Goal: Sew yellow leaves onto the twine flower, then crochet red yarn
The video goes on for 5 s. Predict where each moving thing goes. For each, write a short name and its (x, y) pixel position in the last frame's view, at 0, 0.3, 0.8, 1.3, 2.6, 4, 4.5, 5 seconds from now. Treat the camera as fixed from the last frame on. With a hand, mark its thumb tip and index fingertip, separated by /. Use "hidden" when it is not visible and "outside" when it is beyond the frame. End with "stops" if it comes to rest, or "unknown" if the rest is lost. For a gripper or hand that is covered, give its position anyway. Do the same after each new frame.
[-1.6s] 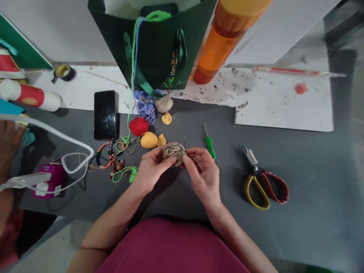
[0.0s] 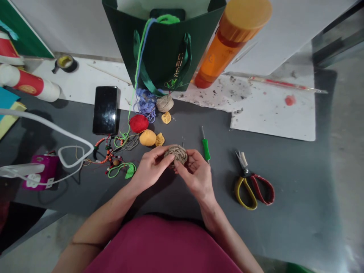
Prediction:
left hand: (176, 157)/(179, 150) (177, 160)/(180, 150) (172, 163)/(178, 148) (172, 162)/(179, 148) (177, 157)/(176, 148) (182, 162)/(183, 154) (181, 159)/(183, 150) (174, 160)/(181, 148)
right hand: (173, 160)/(179, 157) (176, 159)/(180, 162) (174, 162)/(176, 157) (177, 160)/(178, 162) (179, 158)/(180, 153) (182, 162)/(173, 152) (183, 159)/(178, 148) (188, 156)/(188, 161)

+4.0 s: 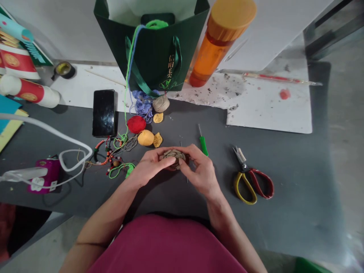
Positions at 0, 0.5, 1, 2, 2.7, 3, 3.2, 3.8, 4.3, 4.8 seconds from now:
left hand: (179, 160)/(181, 152) (178, 157)/(181, 148) (172, 158)/(178, 146) (175, 155)/(176, 148) (179, 155)/(177, 147) (180, 158)/(180, 153) (178, 154)/(176, 149) (179, 154)/(174, 151) (180, 156)/(176, 153) (178, 154)/(175, 148)
right hand: (180, 159)/(171, 150) (180, 157)/(175, 146) (185, 154)/(185, 158) (190, 150)/(181, 153) (181, 154)/(177, 149) (182, 154)/(173, 150) (179, 153)/(176, 142) (180, 155)/(177, 146) (183, 153)/(183, 151) (184, 155)/(181, 157)

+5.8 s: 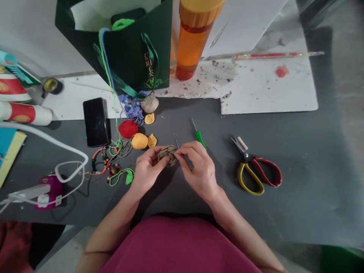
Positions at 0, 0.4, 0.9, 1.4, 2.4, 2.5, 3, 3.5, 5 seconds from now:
beige twine flower: (168, 155) (166, 154) (165, 151) (164, 151) (164, 153) (164, 153) (166, 151) (173, 155) (181, 156)
left hand: (172, 159)/(169, 150) (171, 156)/(164, 150) (170, 153)/(161, 150) (167, 152)/(159, 150) (170, 155)/(161, 151) (169, 153)/(159, 150) (168, 153)/(161, 152) (174, 161)/(169, 149) (168, 160)/(173, 150)
right hand: (179, 152)/(174, 157) (180, 151)/(178, 157) (177, 153)/(175, 157) (176, 154)/(169, 156) (173, 160)/(167, 164) (175, 159)/(168, 164) (169, 157)/(171, 148) (179, 157)/(170, 151) (186, 156)/(177, 149)

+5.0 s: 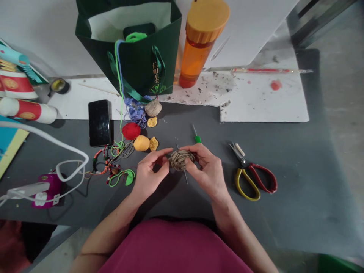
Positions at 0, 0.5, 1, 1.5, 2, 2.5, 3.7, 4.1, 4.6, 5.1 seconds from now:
beige twine flower: (181, 159) (182, 160) (175, 158) (172, 158) (172, 160) (168, 157) stops
left hand: (169, 162)/(174, 152) (176, 164)/(176, 158) (176, 163)/(170, 154) (172, 161)/(169, 152) (173, 165)/(174, 150) (170, 160)/(167, 150) (169, 158)/(164, 149) stops
right hand: (186, 159)/(178, 152) (186, 160)/(177, 154) (180, 160)/(175, 151) (182, 157)/(177, 157) (186, 155)/(177, 156) (181, 154)/(176, 153) (180, 156)/(176, 158) (181, 156)/(177, 156) (182, 155)/(179, 161) (179, 156)/(178, 155)

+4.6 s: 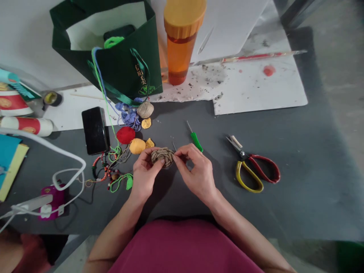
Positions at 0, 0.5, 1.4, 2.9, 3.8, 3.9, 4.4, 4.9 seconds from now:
left hand: (165, 159)/(159, 151) (165, 159)/(159, 151) (168, 159)/(166, 150) (167, 159)/(168, 152) (170, 159)/(168, 155) stops
right hand: (177, 155)/(174, 161) (175, 156)/(173, 156) (172, 158)/(166, 153) (176, 156)/(173, 158) (176, 155)/(173, 159) (175, 157)/(170, 159) (177, 156)/(168, 158) (172, 157)/(167, 157)

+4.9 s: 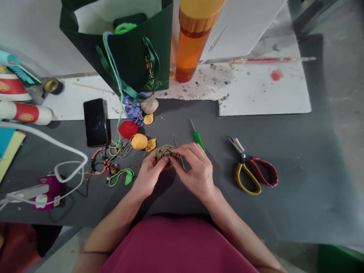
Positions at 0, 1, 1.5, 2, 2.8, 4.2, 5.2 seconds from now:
left hand: (172, 156)/(171, 152) (173, 160)/(173, 150) (173, 160)/(173, 150) (173, 160)/(174, 152) (167, 154)/(167, 145) (174, 162)/(172, 156) (174, 159)/(170, 154)
right hand: (175, 154)/(170, 154) (174, 155)/(170, 160) (174, 156)/(171, 160) (175, 156)/(171, 161) (173, 153)/(176, 149) (175, 154)/(172, 156) (177, 155)/(174, 159)

